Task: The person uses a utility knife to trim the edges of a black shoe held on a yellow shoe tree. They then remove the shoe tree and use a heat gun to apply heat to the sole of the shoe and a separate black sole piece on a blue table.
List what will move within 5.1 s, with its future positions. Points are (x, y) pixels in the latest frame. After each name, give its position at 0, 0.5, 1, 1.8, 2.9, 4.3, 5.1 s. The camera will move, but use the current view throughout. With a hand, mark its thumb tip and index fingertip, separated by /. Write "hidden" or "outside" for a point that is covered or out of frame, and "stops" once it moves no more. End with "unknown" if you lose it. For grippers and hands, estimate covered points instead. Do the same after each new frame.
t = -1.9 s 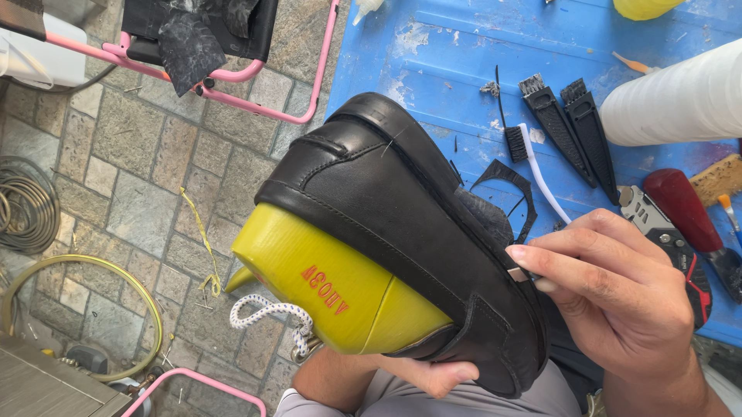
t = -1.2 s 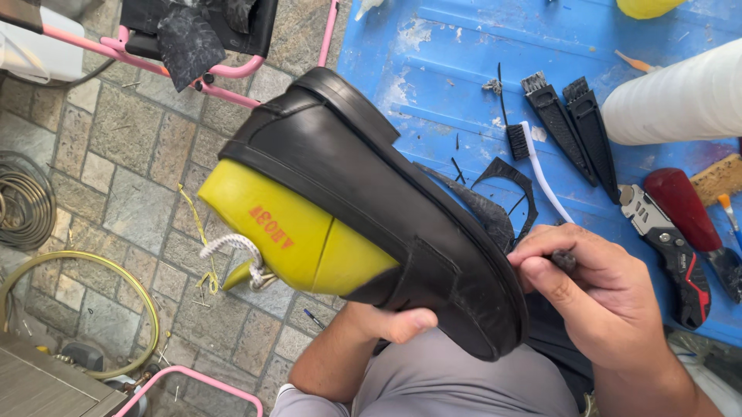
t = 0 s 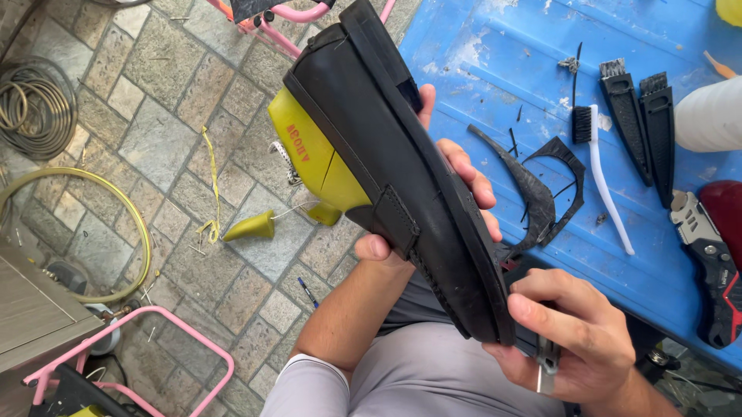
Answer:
black loafer on yellow shoe tree: (388, 174) (403, 179) (408, 120) (490, 17) (477, 114) (237, 145) (318, 272)
slim red and black utility knife: (547, 353) (560, 345) (628, 289) (599, 264) (628, 206) (628, 221) (628, 221)
left hand: (381, 249)/(425, 98) (403, 242)/(446, 179) (428, 185)/(374, 75) (450, 65)/outside (412, 119)/(487, 137) (211, 169)/(254, 138) (323, 258)/(303, 290)
right hand: (487, 333)/(517, 296) (502, 336)/(543, 285) (601, 287)/(624, 264) (609, 244)/(601, 211) (608, 222)/(644, 185) (493, 267)/(494, 236) (475, 242)/(469, 219)

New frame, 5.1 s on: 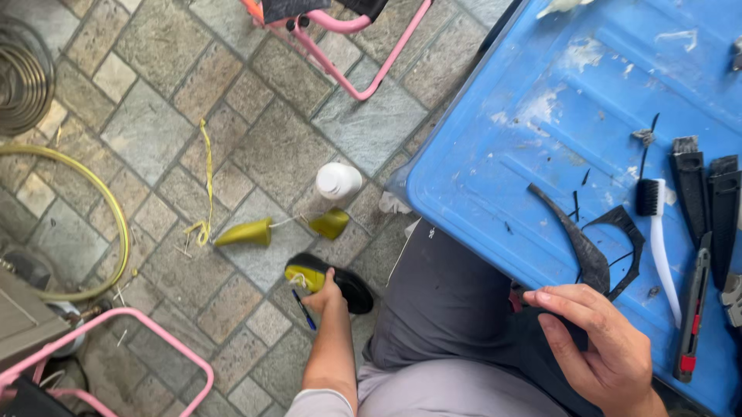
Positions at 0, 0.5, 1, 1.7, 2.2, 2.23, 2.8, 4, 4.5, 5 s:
black loafer on yellow shoe tree: (329, 284) (342, 282) (353, 277) stops
black rubber half-sole piece: (292, 8) (292, 8) outside (504, 232) (616, 305) (618, 302) (714, 281) stops
left hand: (333, 267)/(307, 297) (321, 254)/(291, 279) outside (474, 210)/(473, 170) outside outside (468, 139)/(449, 65) outside outside (740, 416)/outside
right hand: (545, 313)/(548, 292) (554, 287)/(557, 270) (532, 273)/(540, 252) (569, 317)/(578, 233) (643, 344)/(652, 307) (649, 342)/(660, 305) (737, 318)/outside outside/(674, 354) outside/(671, 359) outside

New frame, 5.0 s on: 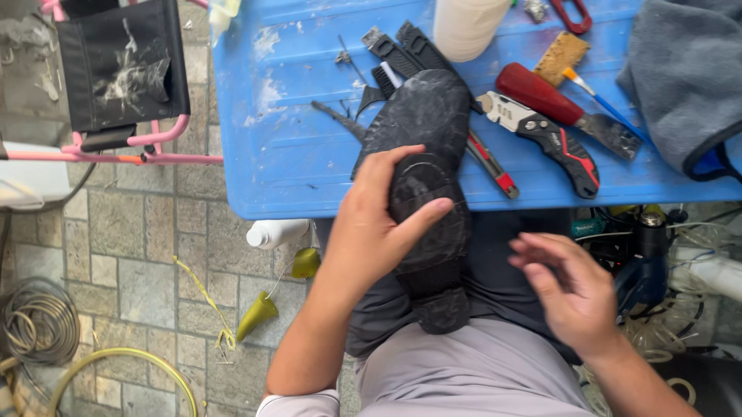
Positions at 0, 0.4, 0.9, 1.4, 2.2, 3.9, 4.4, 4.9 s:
black rubber half-sole piece: (423, 116) (423, 116) (252, 46) (311, 79) stops
black shoe with worn stitched sole: (429, 237) (420, 231) (420, 231) (420, 231) (420, 231) (421, 254) (425, 255) (404, 268)
blue and black heat gun: (643, 264) (643, 264) (643, 264) (632, 276) hidden hidden hidden (653, 272)
left hand: (448, 204)/(418, 147) (429, 103)/(414, 42) (196, 16)/outside (193, 121)/(171, 106) (393, 205)/(381, 186) (436, 254)/(368, 193) (442, 261)/(375, 181) (548, 414)/(519, 301)
right hand: (530, 265)/(526, 237) (568, 259)/(577, 251) (567, 250)/(592, 238) (608, 269)/(632, 282) (601, 301)/(573, 316) (735, 327)/(717, 318) unknown

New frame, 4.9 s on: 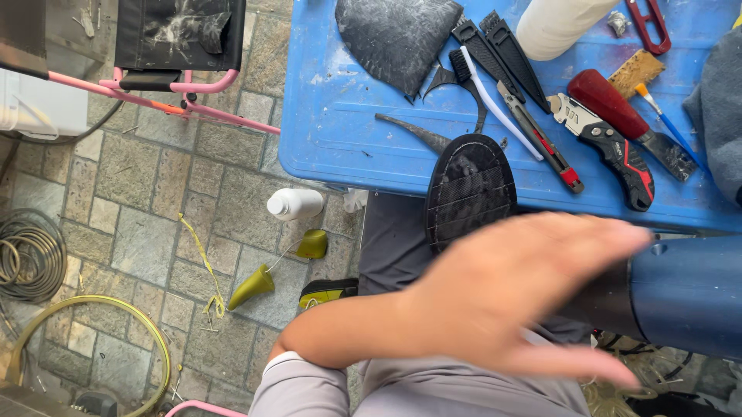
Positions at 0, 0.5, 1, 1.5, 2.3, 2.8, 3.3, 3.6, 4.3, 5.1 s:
black rubber half-sole piece: (397, 37) (397, 37) (397, 37) (397, 37) (397, 37) (397, 37) (417, 29) (422, 25) (380, 71) (537, 128)
black shoe with worn stitched sole: (471, 203) (471, 203) (471, 203) (467, 222) (490, 222) (476, 277) stops
blue and black heat gun: (672, 295) (693, 317) (666, 317) (646, 299) (660, 236) (661, 261) (664, 237) (666, 243) (668, 261) hidden
left hand: (605, 350)/(606, 224) (703, 375)/(722, 247) (497, 235)/(511, 167) (459, 275)/(419, 217) (467, 268)/(461, 222) (378, 97)/(344, 83) (388, 4)/outside outside (354, 51)/(336, 29) (445, 161)/(474, 45)
right hand: outside/(739, 356) (667, 398)/(675, 330) (644, 383)/(672, 293) (638, 363)/(654, 254) (666, 313)/(671, 199) (647, 325)/(655, 219) (678, 310)/(672, 195) (661, 309)/(667, 200) (673, 332)/(676, 218) unknown

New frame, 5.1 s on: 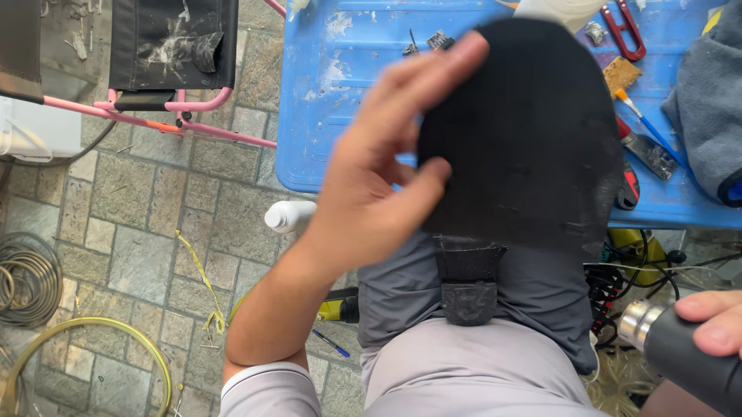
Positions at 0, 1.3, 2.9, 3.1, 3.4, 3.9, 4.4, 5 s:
black rubber half-sole piece: (522, 139) (505, 196) (460, 186) (462, 195) (483, 192) (487, 194) (484, 194) (419, 155)
blue and black heat gun: hidden (690, 347) hidden (706, 341) (698, 345) (694, 349) (694, 349) (673, 340)
left hand: (438, 171)/(460, 65) (447, 231)/(482, 146) (411, 235)/(422, 136) (419, 239)/(424, 144) (431, 235)/(441, 142) (425, 235)/(438, 142) (425, 234)/(435, 144) (373, 196)/(360, 115)

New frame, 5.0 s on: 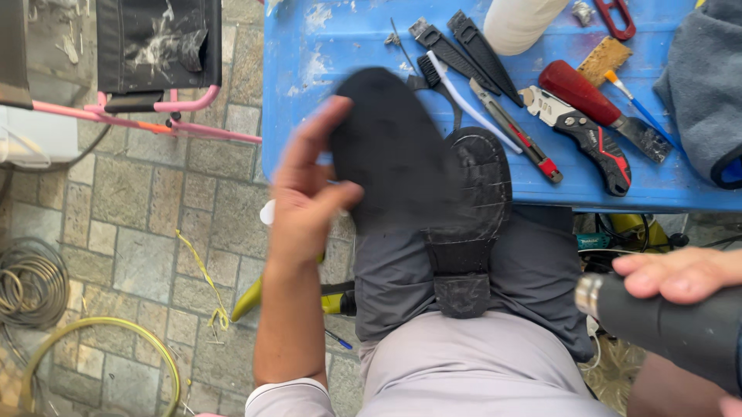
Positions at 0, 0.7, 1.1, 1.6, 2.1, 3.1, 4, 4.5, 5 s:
slim red and black utility knife: (516, 131) (516, 131) (516, 131) (516, 131) (516, 131) (516, 131) (540, 133) (491, 54) outside
black rubber half-sole piece: (394, 153) (269, 90) (259, 96) (338, 60) stops
blue and black heat gun: (672, 327) (560, 258) (604, 192) (619, 261) (659, 280) (673, 253) (635, 230) (690, 252) (696, 236)
bunch of white and black brushes: (452, 60) (452, 60) (452, 60) (452, 60) (448, 41) hidden outside stops
left hand: (357, 195)/(338, 112) (269, 108)/(229, 73) (299, 114)/(304, 86) (352, 99)/(352, 67) (460, 123)/(513, 79) unknown
right hand: (711, 379)/(684, 291) (530, 317)/(581, 179) (586, 256)/(597, 146) (564, 299)/(633, 183) (669, 352)/(644, 235) (685, 327)/(677, 220) (607, 319)/(658, 161) (696, 327)/(685, 203) (724, 323)/(712, 194)

